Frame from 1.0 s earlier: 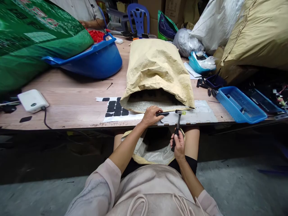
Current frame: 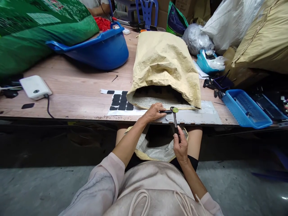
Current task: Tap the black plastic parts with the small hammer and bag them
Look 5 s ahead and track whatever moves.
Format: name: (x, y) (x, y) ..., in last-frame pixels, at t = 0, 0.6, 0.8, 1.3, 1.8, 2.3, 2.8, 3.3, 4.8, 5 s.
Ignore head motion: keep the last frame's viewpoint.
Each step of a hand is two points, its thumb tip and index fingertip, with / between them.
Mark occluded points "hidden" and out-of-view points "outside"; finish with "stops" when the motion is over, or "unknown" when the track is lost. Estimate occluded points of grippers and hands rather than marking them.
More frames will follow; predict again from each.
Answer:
small hammer with black grip: (176, 125) (182, 126) (182, 127) (182, 126) (181, 127) (181, 127) (181, 126) (174, 125) (182, 129) (182, 129)
black plastic part: (166, 111) (166, 112) (166, 112) (167, 131) hidden hidden hidden hidden hidden hidden
left hand: (166, 114)/(168, 113) (165, 115)/(166, 112) (166, 115)/(166, 112) (167, 133)/(168, 131) (165, 133)/(165, 132) (147, 94)/(143, 92) (164, 110)/(165, 108) (167, 113)/(167, 110) (167, 115)/(166, 112) (168, 116)/(166, 115)
right hand: (175, 135)/(176, 126) (181, 131)/(182, 124) (181, 131)/(182, 125) (180, 131)/(177, 128) (180, 131)/(176, 129) (179, 131)/(175, 129) (178, 131)/(175, 128) (172, 136)/(172, 128) (182, 133)/(177, 131) (183, 134)/(177, 132)

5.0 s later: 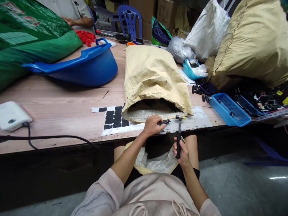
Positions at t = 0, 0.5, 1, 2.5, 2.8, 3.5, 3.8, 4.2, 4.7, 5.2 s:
small hammer with black grip: (179, 136) (179, 137) (178, 138) (172, 137) (174, 136) (184, 131) stops
black plastic part: hidden hidden hidden (160, 123) (162, 123) (163, 124) (166, 148) hidden hidden hidden
left hand: (164, 125)/(162, 125) (160, 153)/(161, 150) (147, 107)/(149, 105) (162, 126)/(163, 124) (163, 126)/(164, 123) (164, 127)/(164, 124) (166, 149)/(166, 147) (164, 149)/(165, 147) (158, 104)/(156, 104) (160, 117)/(159, 116)
right hand: (180, 140)/(174, 139) (181, 141)/(175, 140) (180, 142)/(174, 141) (176, 146)/(173, 137) (177, 146)/(175, 136) (185, 139)/(184, 131) stops

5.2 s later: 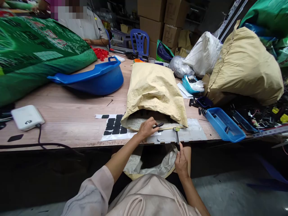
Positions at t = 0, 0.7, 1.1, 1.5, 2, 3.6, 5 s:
small hammer with black grip: (178, 143) (171, 146) (169, 147) (171, 146) (180, 143) (180, 142) (169, 144)
black plastic part: (158, 125) (159, 132) (158, 132) (159, 132) (159, 132) hidden hidden
left hand: (157, 127)/(156, 126) (159, 134)/(161, 132) (159, 134)/(161, 132) (159, 134)/(160, 132) (159, 134)/(159, 132) (147, 115)/(146, 114) (160, 133)/(159, 129)
right hand: (178, 152)/(179, 142) (172, 154)/(172, 144) (171, 155)/(170, 144) (172, 154)/(172, 144) (180, 149)/(180, 140) (180, 149)/(180, 140) (171, 152)/(169, 141)

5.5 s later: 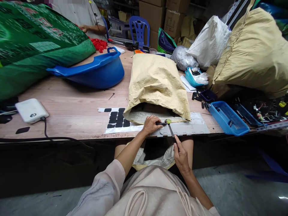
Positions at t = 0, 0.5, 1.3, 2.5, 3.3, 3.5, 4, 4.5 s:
small hammer with black grip: (173, 137) (180, 135) (180, 134) (180, 134) (180, 134) (180, 134) (171, 133) (169, 132)
black plastic part: (161, 124) (161, 124) (165, 145) hidden hidden hidden hidden hidden
left hand: (162, 126)/(161, 124) (162, 127)/(161, 124) (165, 147)/(166, 145) (143, 108)/(142, 108) (160, 124)/(160, 122) (161, 124)/(161, 121) (159, 122)/(160, 121) (159, 122)/(160, 120)
right hand: (175, 144)/(174, 135) (181, 141)/(181, 133) (180, 141)/(180, 132) (181, 141)/(180, 133) (180, 141)/(180, 132) (181, 140)/(181, 133) (173, 141)/(172, 132) (171, 138)/(169, 130)

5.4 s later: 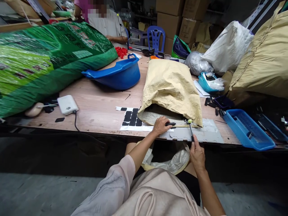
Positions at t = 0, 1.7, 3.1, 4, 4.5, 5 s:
small hammer with black grip: (192, 136) (192, 136) (192, 136) (181, 137) (187, 137) (188, 137)
right hand: (193, 142)/(194, 135) (193, 143)/(193, 135) (193, 143)/(193, 135) (182, 145)/(181, 136) (188, 144)/(188, 136) (189, 144)/(189, 136)

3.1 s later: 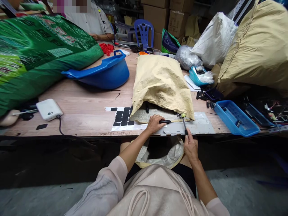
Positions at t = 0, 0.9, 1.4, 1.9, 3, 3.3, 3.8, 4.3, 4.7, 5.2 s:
small hammer with black grip: (186, 130) (175, 132) (181, 131) (182, 131) (182, 131) (182, 131) (183, 132) (182, 131) (174, 134) (176, 132)
black plastic part: (147, 108) (147, 108) (147, 108) (147, 108) (148, 110) (151, 111) (164, 120) stops
left hand: (165, 124)/(165, 121) (163, 122)/(165, 120) (164, 124)/(165, 119) (164, 123)/(165, 120) (152, 112)/(150, 112) (152, 114)/(150, 113) (163, 124)/(163, 120) (165, 122)/(165, 120) stops
right hand: (187, 136)/(187, 129) (176, 139)/(175, 131) (182, 138)/(182, 130) (183, 138)/(183, 130) (183, 138)/(183, 130) (183, 138)/(183, 129) (183, 138)/(183, 130) (183, 138)/(183, 130) (176, 140)/(174, 131) (178, 139)/(176, 130)

